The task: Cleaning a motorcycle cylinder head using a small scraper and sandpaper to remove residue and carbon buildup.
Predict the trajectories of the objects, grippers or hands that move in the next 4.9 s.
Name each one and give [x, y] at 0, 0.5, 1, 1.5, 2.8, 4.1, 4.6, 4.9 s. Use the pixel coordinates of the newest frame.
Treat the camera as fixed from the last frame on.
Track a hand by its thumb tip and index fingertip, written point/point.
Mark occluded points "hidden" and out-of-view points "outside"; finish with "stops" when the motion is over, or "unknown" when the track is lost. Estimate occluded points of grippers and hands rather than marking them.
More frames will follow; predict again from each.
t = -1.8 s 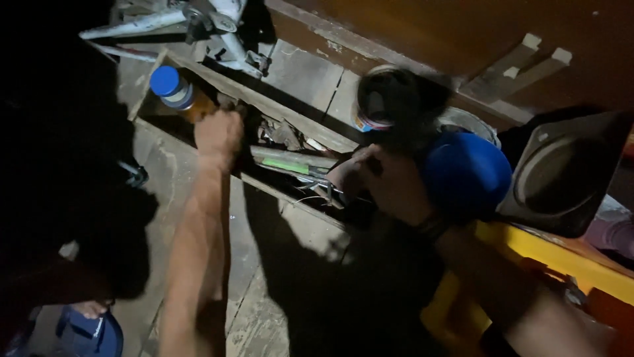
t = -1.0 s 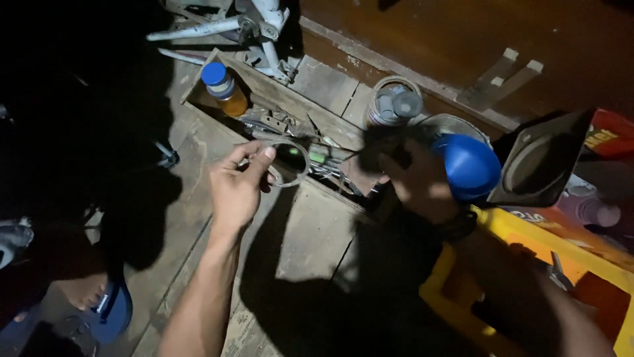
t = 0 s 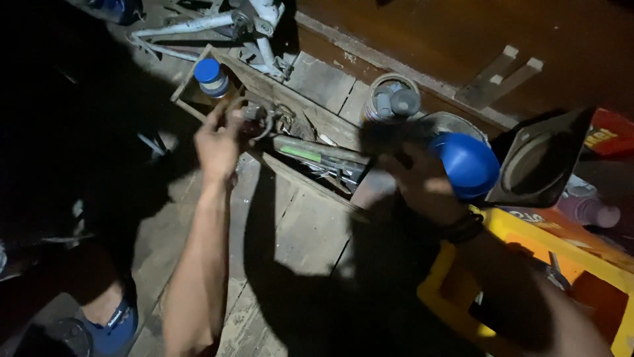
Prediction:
metal ring: [256, 123] [272, 133] [272, 133] [272, 133] [272, 133] [272, 133] [272, 133] hidden
flat triangular metal scraper: [374, 188] [341, 187] [316, 204] [318, 233] hidden hidden hidden hidden
blue-capped bottle of amber liquid: [216, 83] [216, 83] [216, 83] [216, 83] [222, 96] [265, 218] [271, 175] [271, 122]
left hand: [235, 116]/[225, 110] [347, 199]/[344, 175] [323, 216]/[317, 226] [326, 255]/[334, 252] [214, 98]/[204, 75] [276, 226]/[233, 220] [288, 183]/[254, 169] [273, 135]/[263, 102]
right hand: [376, 155]/[385, 155] [347, 153]/[355, 149] [381, 174]/[378, 174] [341, 227]/[343, 229] [385, 187]/[382, 185] [378, 175]/[382, 179] [376, 175]/[385, 177] [375, 172]/[386, 175]

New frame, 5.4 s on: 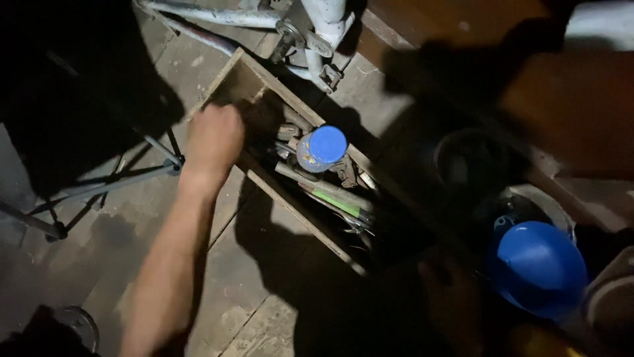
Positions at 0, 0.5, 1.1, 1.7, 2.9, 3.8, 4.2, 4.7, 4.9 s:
flat triangular metal scraper: hidden hidden hidden hidden [416, 332] outside [393, 343] [399, 297] [395, 292]
blue-capped bottle of amber liquid: [321, 150] [321, 150] [321, 150] [321, 150] [321, 150] [321, 150] [321, 150] [320, 151] [245, 107]
thin stick: hidden hidden hidden [253, 165] outside outside hidden hidden hidden
left hand: [239, 135]/[239, 148] [265, 117]/[249, 125] [261, 119]/[239, 126] [167, 200]/[171, 210] outside outside [341, 330]/[345, 326] [326, 176]/[331, 136] [268, 130]/[244, 96]
right hand: [425, 262]/[432, 257] [424, 267]/[431, 262] [423, 265]/[424, 262] [424, 264]/[430, 257] [471, 337]/[474, 285] outside [418, 325]/[416, 317] [425, 277]/[442, 257] [423, 284]/[435, 269]

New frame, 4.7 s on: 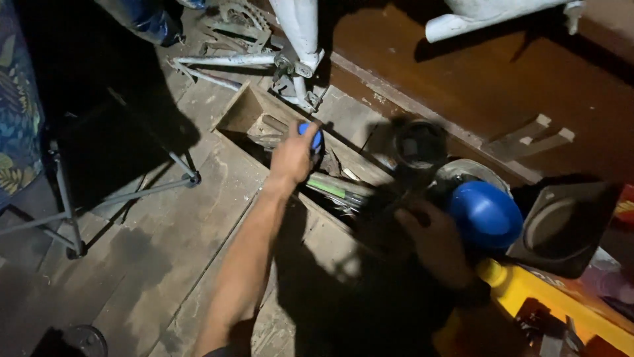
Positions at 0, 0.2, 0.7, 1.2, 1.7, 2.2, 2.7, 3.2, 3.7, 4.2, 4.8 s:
flat triangular metal scraper: [380, 232] [377, 228] [369, 221] [360, 213] [333, 255] [313, 251] [297, 250] outside hidden hidden hidden
blue-capped bottle of amber liquid: [310, 141] [253, 112] [254, 115] [254, 119] [254, 119] [254, 119] [254, 119] [254, 119] [254, 119] [254, 119] hidden
thin stick: hidden hidden hidden hidden [344, 238] [322, 219] [347, 201] outside hidden hidden hidden
left hand: [316, 156]/[318, 125] [271, 125]/[254, 100] [277, 118]/[247, 84] [359, 227]/[356, 211] [337, 270]/[337, 254] [318, 264]/[317, 252] [300, 262]/[293, 246] outside unknown
right hand: [395, 205]/[409, 200] [394, 209]/[405, 209] [397, 209]/[401, 211] [369, 208]/[370, 210] [415, 191]/[420, 179] [337, 208]/[342, 210] [347, 220]/[342, 200] outside unknown

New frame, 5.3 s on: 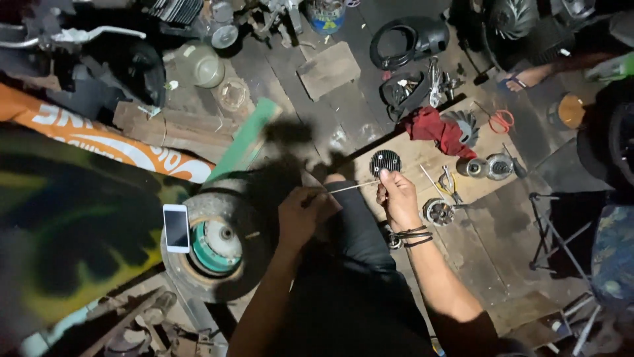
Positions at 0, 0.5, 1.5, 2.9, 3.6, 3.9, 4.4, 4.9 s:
flat triangular metal scraper: [322, 200] [339, 66] [389, 63] hidden [335, 128] [334, 130] [332, 133] [339, 134]
thin stick: [352, 186] [378, 56] [369, 94] [328, 168] [329, 165] [329, 164] [330, 162] [346, 166]
left hand: [325, 193]/[323, 193] [345, 54]/[338, 63] [399, 70]/[394, 70] [332, 134]/[332, 135] [338, 130]/[339, 132] [336, 131]/[337, 132] [335, 136]/[336, 138] [344, 136]/[345, 139]
right hand: [383, 172]/[383, 186] [401, 52]/[394, 55] [350, 109]/[349, 110] [325, 172]/[324, 175] [326, 161]/[325, 164] [321, 153]/[320, 155] [322, 152]/[322, 155] [340, 154]/[335, 161]

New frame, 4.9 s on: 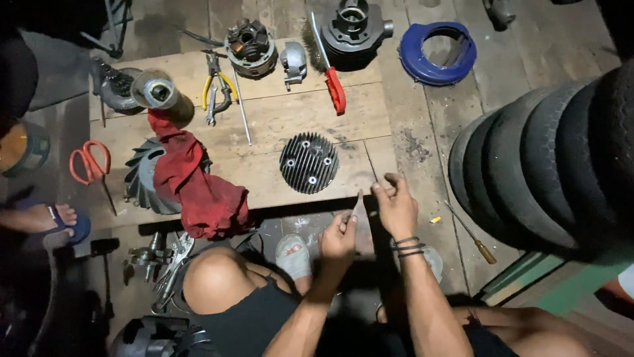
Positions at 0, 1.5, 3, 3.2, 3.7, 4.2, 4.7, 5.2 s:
flat triangular metal scraper: [362, 226] [346, 159] [496, 176] [470, 169] [383, 194] [370, 198] [365, 205] [368, 202]
round finned cylinder head: [309, 163] [309, 158] [360, 143] [366, 146] [321, 146] [322, 149] [324, 147] [328, 146]
left hand: [353, 219]/[352, 214] [333, 187]/[275, 162] [301, 139]/[340, 107] [308, 137]/[348, 109] [263, 150]/[292, 111] [265, 155]/[294, 119] [271, 145]/[299, 92] [279, 145]/[304, 91]
right hand: [376, 187]/[387, 179] [348, 142]/[347, 140] [527, 171]/[516, 177] [488, 167]/[493, 151] [398, 205]/[406, 206] [380, 213]/[385, 214] [378, 217]/[382, 211] [382, 223]/[385, 217]

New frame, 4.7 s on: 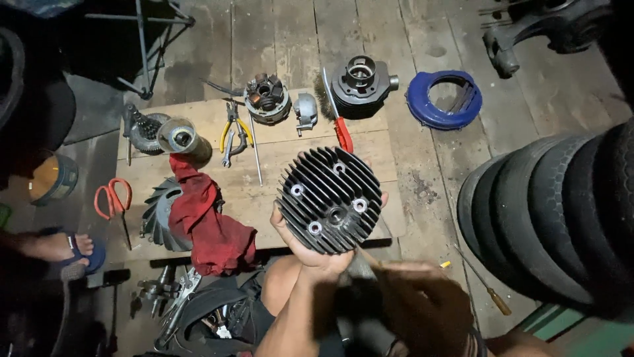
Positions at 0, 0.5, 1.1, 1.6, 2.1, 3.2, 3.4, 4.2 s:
flat triangular metal scraper: [368, 262] [371, 257] [366, 261] [367, 264] [367, 260] [382, 273] [377, 264] [387, 266]
round finned cylinder head: [330, 200] [335, 199] [337, 209] [338, 209] [335, 207] [341, 205] stops
left hand: [280, 204]/[308, 153] [286, 204]/[312, 153] [285, 217]/[310, 162] [287, 215]/[313, 162] [286, 214]/[311, 165] [294, 206]/[335, 170] [294, 207]/[330, 173] [294, 208]/[328, 175]
right hand: [381, 275]/[384, 270] [385, 279]/[387, 273] [376, 271]/[373, 271] [388, 280]/[383, 285] [377, 271]/[382, 266] [389, 291]/[390, 274] [385, 284]/[388, 271] [388, 267]/[398, 279]

